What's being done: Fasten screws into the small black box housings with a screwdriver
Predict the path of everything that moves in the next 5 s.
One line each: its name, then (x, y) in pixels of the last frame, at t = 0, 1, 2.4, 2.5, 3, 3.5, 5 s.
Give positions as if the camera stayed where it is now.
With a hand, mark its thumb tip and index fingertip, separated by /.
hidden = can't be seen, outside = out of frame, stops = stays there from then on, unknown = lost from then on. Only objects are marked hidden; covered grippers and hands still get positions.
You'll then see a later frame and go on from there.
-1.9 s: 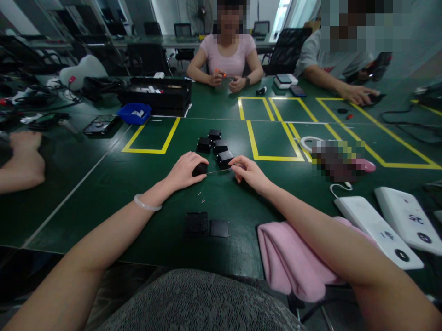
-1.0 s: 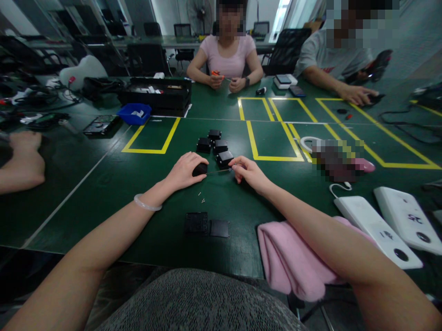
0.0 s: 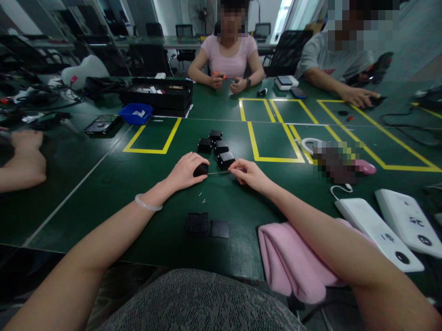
thin screwdriver: (229, 172) (231, 171) (214, 168) (214, 168) (214, 168) (213, 191) (205, 193)
right hand: (228, 171)/(231, 171) (231, 178)/(229, 179) (210, 176)/(209, 175) (210, 176)/(210, 175) (210, 176)/(211, 174) (215, 194)/(213, 193) (205, 193)/(201, 193)

